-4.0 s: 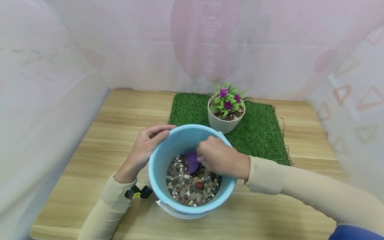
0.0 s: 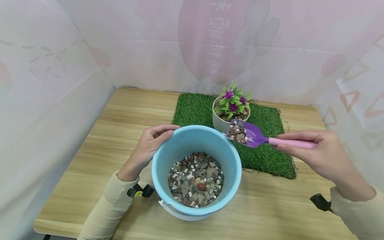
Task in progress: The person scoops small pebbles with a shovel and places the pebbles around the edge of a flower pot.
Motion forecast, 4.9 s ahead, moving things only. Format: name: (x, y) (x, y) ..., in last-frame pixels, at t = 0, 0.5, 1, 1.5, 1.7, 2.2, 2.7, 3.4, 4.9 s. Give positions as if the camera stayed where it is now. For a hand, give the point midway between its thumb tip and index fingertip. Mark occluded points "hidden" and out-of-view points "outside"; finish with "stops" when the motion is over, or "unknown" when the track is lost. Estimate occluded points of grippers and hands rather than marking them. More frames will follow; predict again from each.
purple shovel with pink handle: (266, 141) (271, 139) (270, 134) (266, 129) (265, 127) (262, 118) (262, 112) (263, 108) (264, 101)
right hand: (273, 142) (276, 141) (273, 136) (268, 130) (265, 128) (261, 119) (258, 114) (259, 108) (260, 102)

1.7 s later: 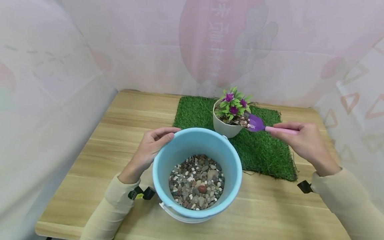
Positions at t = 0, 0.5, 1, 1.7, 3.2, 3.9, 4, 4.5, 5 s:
purple shovel with pink handle: (265, 129) (263, 120) (262, 115) (263, 110) (264, 103) (259, 98) (257, 97) (253, 96) (262, 92)
right hand: (265, 130) (261, 121) (258, 116) (259, 111) (260, 105) (256, 100) (254, 101) (252, 100) (261, 96)

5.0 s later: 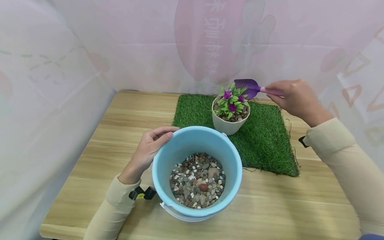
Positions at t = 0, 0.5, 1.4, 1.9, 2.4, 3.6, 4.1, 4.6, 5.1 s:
purple shovel with pink handle: (260, 89) (276, 89) (277, 111) (250, 136) (228, 148) (200, 168) (197, 173) (195, 174) (198, 169)
right hand: (260, 93) (273, 92) (285, 119) (259, 143) (230, 154) (199, 171) (196, 176) (191, 175) (197, 168)

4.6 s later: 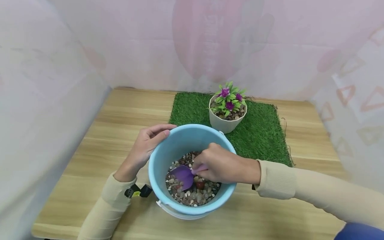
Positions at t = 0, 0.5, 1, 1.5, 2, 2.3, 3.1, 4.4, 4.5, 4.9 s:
purple shovel with pink handle: (192, 172) (195, 166) (209, 158) (224, 150) (241, 137) (248, 132) (254, 133) (236, 126) (236, 125) (233, 121)
right hand: (188, 173) (195, 166) (214, 157) (229, 150) (249, 139) (255, 133) (259, 133) (239, 127) (238, 126) (235, 122)

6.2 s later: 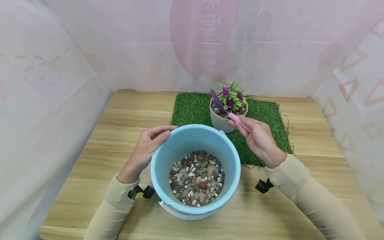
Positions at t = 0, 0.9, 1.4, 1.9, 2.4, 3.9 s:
purple shovel with pink handle: (227, 113) (223, 114) (224, 119) (230, 130) (258, 138) (308, 139)
right hand: (231, 115) (226, 115) (228, 120) (233, 132) (263, 141) (306, 140)

